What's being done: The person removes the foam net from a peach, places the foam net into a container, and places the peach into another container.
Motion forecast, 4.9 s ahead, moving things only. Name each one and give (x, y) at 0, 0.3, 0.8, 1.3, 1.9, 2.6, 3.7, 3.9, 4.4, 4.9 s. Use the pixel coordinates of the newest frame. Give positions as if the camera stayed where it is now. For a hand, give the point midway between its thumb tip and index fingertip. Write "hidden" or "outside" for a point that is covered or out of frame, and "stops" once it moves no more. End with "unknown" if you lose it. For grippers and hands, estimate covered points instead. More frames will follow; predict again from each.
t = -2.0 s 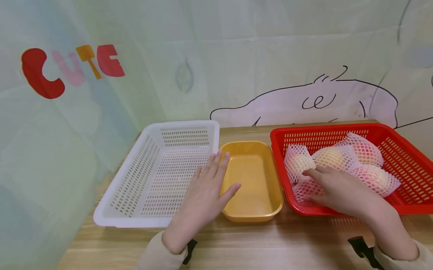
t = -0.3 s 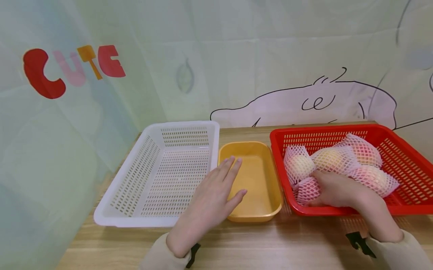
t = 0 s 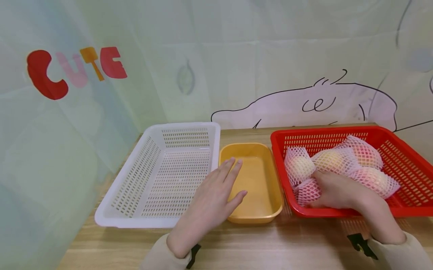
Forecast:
pink and yellow peach: (315, 192) (316, 191) (318, 186) (319, 182) (319, 179) (315, 176) (303, 178) (301, 176) (292, 173) (282, 175)
white foam net: (309, 192) (310, 191) (313, 186) (315, 182) (315, 179) (311, 176) (301, 178) (299, 176) (291, 173) (282, 175)
right hand: (297, 193) (299, 189) (299, 183) (300, 179) (299, 178) (296, 176) (280, 174) (279, 172) (275, 164) (270, 164)

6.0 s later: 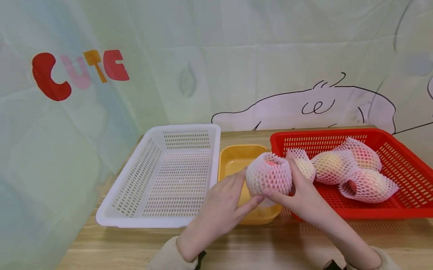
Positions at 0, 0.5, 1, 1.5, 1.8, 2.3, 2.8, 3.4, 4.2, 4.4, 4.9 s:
pink and yellow peach: (269, 177) (274, 174) (274, 169) (271, 168) (270, 170) (267, 172) (265, 173) (261, 177) (257, 179) (256, 179) (252, 177)
white foam net: (270, 177) (275, 174) (276, 169) (276, 168) (274, 171) (270, 174) (271, 174) (271, 175) (276, 170) (278, 169) (283, 163)
right hand: (262, 169) (264, 169) (270, 165) (270, 164) (268, 165) (264, 168) (265, 167) (266, 166) (273, 162) (275, 161) (282, 157)

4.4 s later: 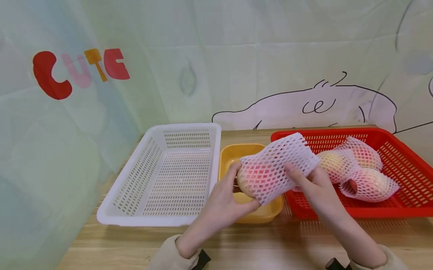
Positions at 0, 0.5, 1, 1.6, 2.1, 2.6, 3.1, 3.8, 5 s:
pink and yellow peach: (256, 178) (253, 176) (241, 169) (227, 165) (210, 165) (199, 169) (193, 171) (190, 188) (193, 198)
white foam net: (278, 168) (284, 162) (288, 159) (286, 161) (278, 170) (265, 177) (250, 178) (241, 182) (239, 198)
left hand: (247, 181) (246, 177) (236, 169) (219, 165) (204, 166) (192, 169) (185, 173) (185, 189) (189, 195)
right hand: (276, 161) (283, 156) (285, 155) (283, 156) (272, 166) (259, 176) (250, 179) (242, 183) (236, 187)

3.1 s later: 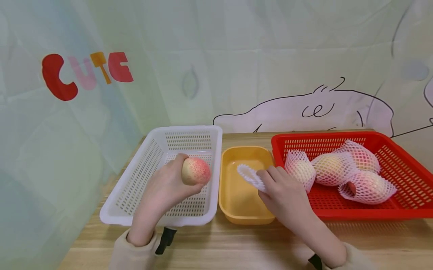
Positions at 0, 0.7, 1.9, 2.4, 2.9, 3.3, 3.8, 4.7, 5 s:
pink and yellow peach: (196, 172) (192, 188) (195, 198) (196, 200) (196, 200) (197, 198) (199, 186) (199, 193) (201, 193)
white foam net: (252, 178) (243, 182) (241, 197) (240, 198) (239, 192) (239, 188) (249, 186) stops
left hand: (188, 174) (187, 190) (190, 196) (191, 197) (191, 198) (189, 197) (192, 189) (193, 184) (195, 180)
right hand: (251, 180) (243, 184) (237, 188) (234, 188) (234, 188) (235, 187) (240, 184) (253, 175) (257, 171)

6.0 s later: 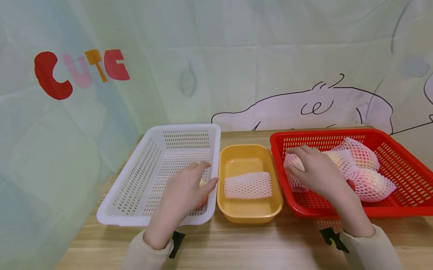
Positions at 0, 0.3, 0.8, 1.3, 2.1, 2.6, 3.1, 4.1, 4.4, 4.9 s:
pink and yellow peach: (296, 167) (296, 167) (294, 168) (294, 170) (295, 171) (296, 172) (298, 171) (302, 164) (301, 158) (294, 157)
white foam net: (294, 169) (294, 169) (293, 168) (292, 169) (293, 171) (294, 172) (294, 172) (300, 165) (300, 160) (290, 159)
left hand: (206, 172) (209, 174) (212, 175) (213, 176) (214, 177) (214, 177) (214, 177) (215, 177) (217, 176) (223, 180)
right hand: (277, 160) (281, 160) (282, 164) (282, 167) (287, 171) (289, 175) (289, 177) (292, 164) (294, 161) (282, 159)

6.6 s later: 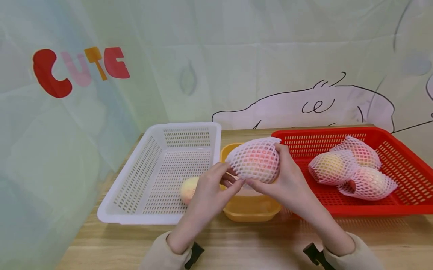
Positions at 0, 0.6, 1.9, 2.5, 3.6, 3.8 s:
pink and yellow peach: (258, 161) (249, 166) (241, 167) (237, 167) (218, 162) (212, 163)
left hand: (233, 177) (233, 174) (226, 174) (225, 171) (210, 163) (203, 165)
right hand: (250, 163) (253, 156) (264, 154) (263, 152) (269, 153) (268, 155)

